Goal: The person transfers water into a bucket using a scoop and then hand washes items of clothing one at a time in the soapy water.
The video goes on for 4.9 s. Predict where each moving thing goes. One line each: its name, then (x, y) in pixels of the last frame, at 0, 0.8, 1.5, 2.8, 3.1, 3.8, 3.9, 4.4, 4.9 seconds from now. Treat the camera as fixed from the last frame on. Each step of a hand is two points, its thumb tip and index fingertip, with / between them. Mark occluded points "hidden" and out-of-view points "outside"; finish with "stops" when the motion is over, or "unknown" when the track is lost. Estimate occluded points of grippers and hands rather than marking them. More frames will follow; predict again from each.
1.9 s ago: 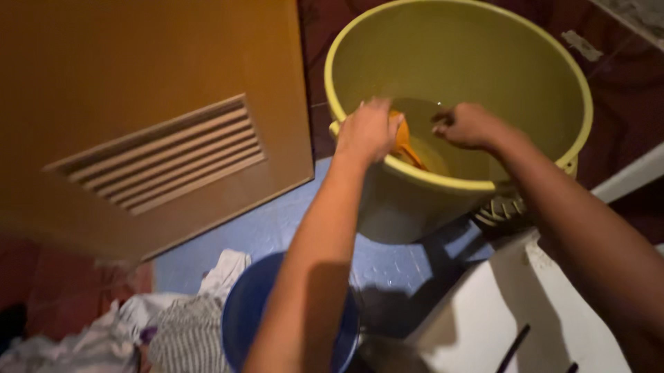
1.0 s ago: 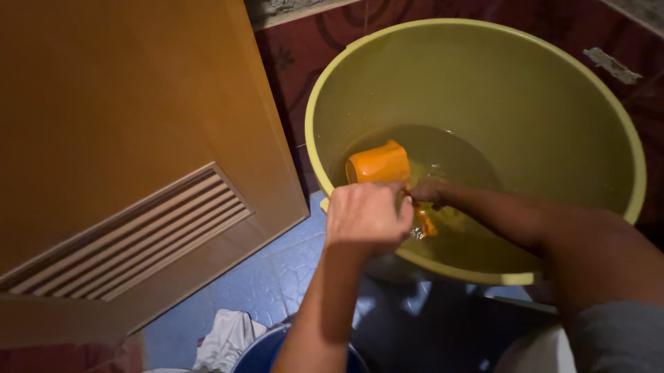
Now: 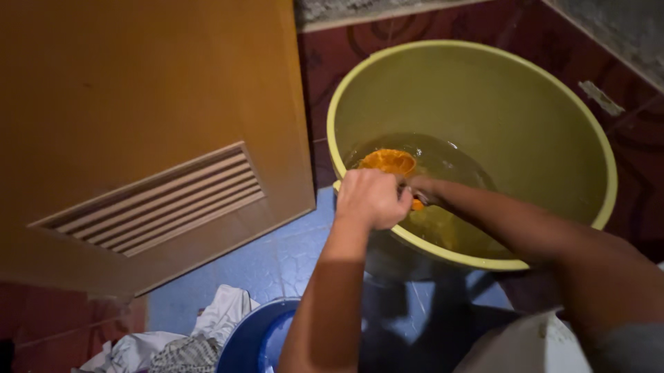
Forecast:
orange plastic water scoop: (389, 166) (419, 141) outside outside outside (458, 197) (415, 218) (387, 187) (374, 244)
left hand: (407, 189)/(393, 193) (360, 207)/(334, 170) (263, 341)/(262, 328) (301, 303)/(292, 284) (292, 259)/(292, 238) (393, 220)/(381, 197) (392, 220)/(378, 199) (391, 217)/(376, 199) (383, 243)/(367, 206)
right hand: (395, 195)/(399, 196) (523, 166)/(523, 153) outside (377, 354)/(379, 354) (389, 345)/(413, 334) (442, 201)/(444, 194) (425, 211)/(427, 208) (407, 178)/(404, 183) (494, 197)/(512, 194)

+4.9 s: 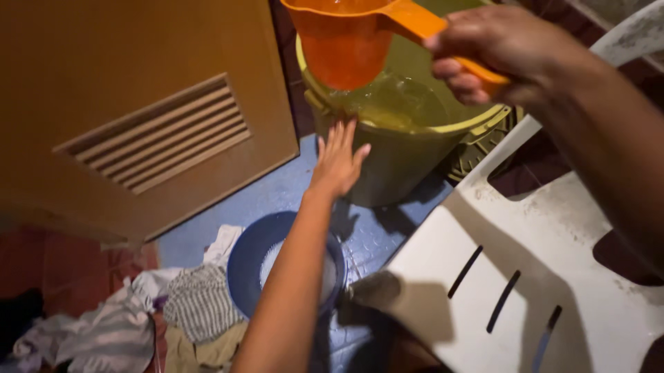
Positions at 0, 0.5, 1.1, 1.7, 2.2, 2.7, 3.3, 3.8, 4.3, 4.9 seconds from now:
orange plastic water scoop: (351, 34) (305, 210) (318, 200) (382, 80) (412, 106) (378, 125) (364, 37) (285, 188) (310, 204) (341, 104)
left hand: (367, 149)/(351, 123) (282, 265)/(281, 254) (307, 254)/(304, 245) (293, 203)/(282, 179) (377, 144)/(370, 110) (350, 158)/(365, 113) (358, 156)/(368, 109) (292, 265)/(288, 254) (288, 273)/(290, 258) (283, 292)/(280, 279)
right hand: (436, 43)/(449, 41) (373, 259)/(375, 249) (389, 263)/(382, 252) (410, 149)/(429, 124) (424, 124)/(422, 116) (387, 132)/(389, 135) (417, 52)/(430, 55) (392, 248)/(394, 238) (369, 261)/(369, 250) (367, 179)/(376, 172)

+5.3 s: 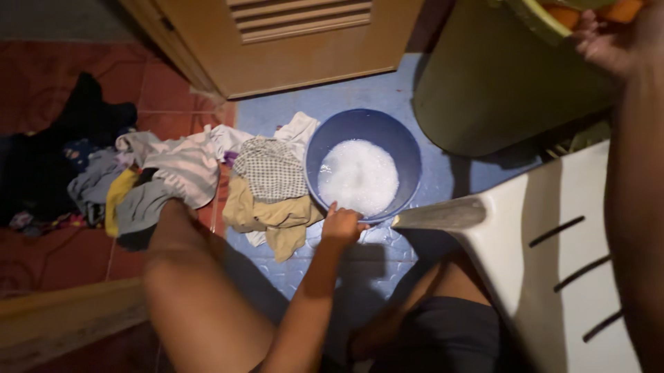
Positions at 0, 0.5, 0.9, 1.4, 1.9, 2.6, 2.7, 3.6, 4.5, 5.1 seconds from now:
blue plastic wash basin: (363, 167) (363, 179) (352, 208) (355, 206) (353, 203) (359, 205) stops
black-and-white checkered garment: (271, 169) (271, 169) (271, 169) (271, 164) (264, 151) (346, 206) (348, 203) (370, 211) (350, 203) (367, 202)
left hand: (368, 227)/(361, 219) (350, 225)/(347, 226) (327, 252)/(325, 243) (282, 163)/(286, 169) (275, 163)/(268, 163) (320, 200)/(325, 175) (317, 205)/(322, 183) (330, 193)/(330, 183) (326, 192)/(327, 182) (330, 192)/(331, 186)
right hand: (619, 6)/(592, 10) (391, 174)/(383, 165) (374, 217)/(370, 212) (373, 218)/(369, 211) (372, 215)/(368, 206) (368, 184)/(360, 167) (368, 186)/(363, 170) (337, 220)/(334, 215) (341, 215)/(343, 202) (338, 224)/(340, 222)

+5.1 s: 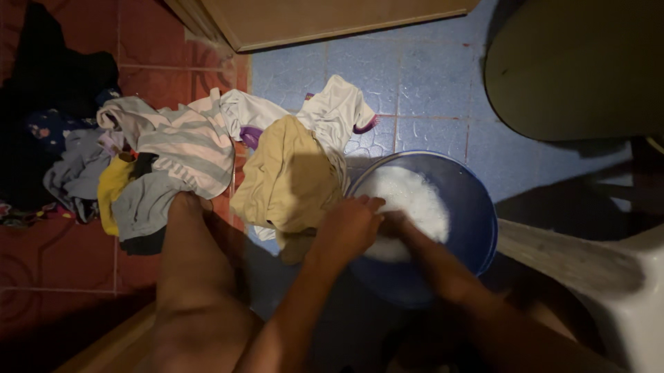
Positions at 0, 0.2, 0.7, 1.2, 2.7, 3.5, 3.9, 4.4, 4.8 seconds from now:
black-and-white checkered garment: (407, 201) (414, 200) (429, 225) (427, 267) (414, 245) (432, 245) (412, 227) (407, 267) (412, 259)
left hand: (380, 220)/(381, 210) (384, 217)/(386, 202) (422, 279)/(424, 246) (458, 257)/(454, 256) (426, 211)/(439, 223) (393, 188)/(410, 189) (417, 201)/(431, 197) (400, 257)/(400, 240) (417, 288)/(414, 247)
right hand: (369, 225)/(371, 221) (386, 218)/(390, 217) (442, 221)/(431, 231) (455, 243)/(469, 213) (441, 195)/(436, 206) (398, 254)/(389, 255) (429, 211)/(423, 225) (426, 227)/(413, 220) (420, 244)/(447, 244)

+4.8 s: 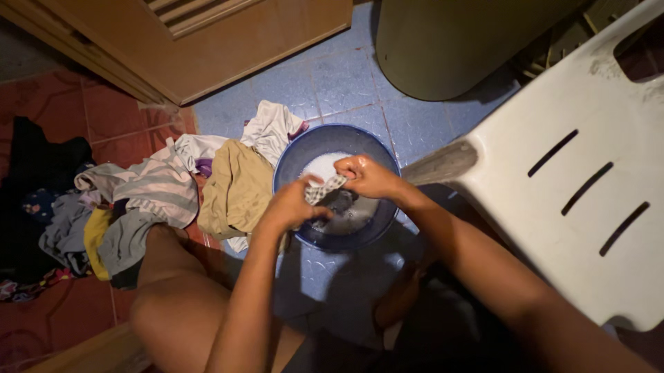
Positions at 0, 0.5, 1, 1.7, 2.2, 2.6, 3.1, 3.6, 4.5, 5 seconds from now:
black-and-white checkered garment: (329, 195) (323, 183) (343, 196) (309, 181) (343, 190) (332, 184) (315, 176) (335, 193) (306, 172) (333, 194)
left hand: (331, 209)/(320, 182) (269, 155)/(289, 152) (326, 173)/(342, 175) (252, 154)/(263, 150) (312, 169)/(331, 169) (304, 161)/(328, 167) (300, 161)/(305, 163) (317, 172)/(335, 173) (248, 149)/(263, 142) (320, 168)/(337, 166)
right hand: (339, 187)/(356, 179) (355, 186)/(349, 177) (317, 165)/(323, 178) (339, 200)/(334, 188) (311, 162)/(315, 161) (340, 137)/(345, 152) (339, 197)/(331, 181) (307, 177)/(310, 169) (353, 200)/(354, 184) (302, 161)/(312, 161)

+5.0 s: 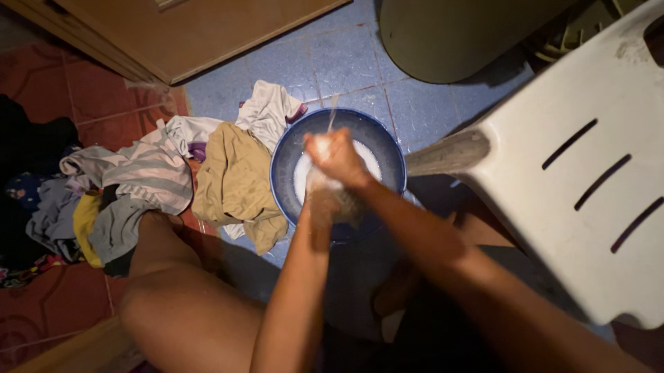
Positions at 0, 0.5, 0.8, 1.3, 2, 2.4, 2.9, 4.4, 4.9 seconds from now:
black-and-white checkered garment: (335, 186) (340, 171) (318, 168) (334, 180) (325, 168) (320, 173) (339, 182) (340, 175) (334, 170)
left hand: (322, 158)/(339, 156) (352, 175)/(354, 170) (284, 136)/(289, 132) (319, 161)/(337, 160) (299, 149)/(324, 147) (280, 154)/(292, 150) (316, 175)/(307, 178) (316, 159)/(327, 156) (321, 185)/(316, 182)
right hand: (303, 151)/(314, 151) (343, 115)/(347, 129) (344, 191)/(338, 184) (315, 164)/(319, 170) (338, 150)/(338, 159) (342, 161)/(347, 154) (294, 196)/(296, 190) (300, 177)/(310, 178) (339, 158)/(336, 142)

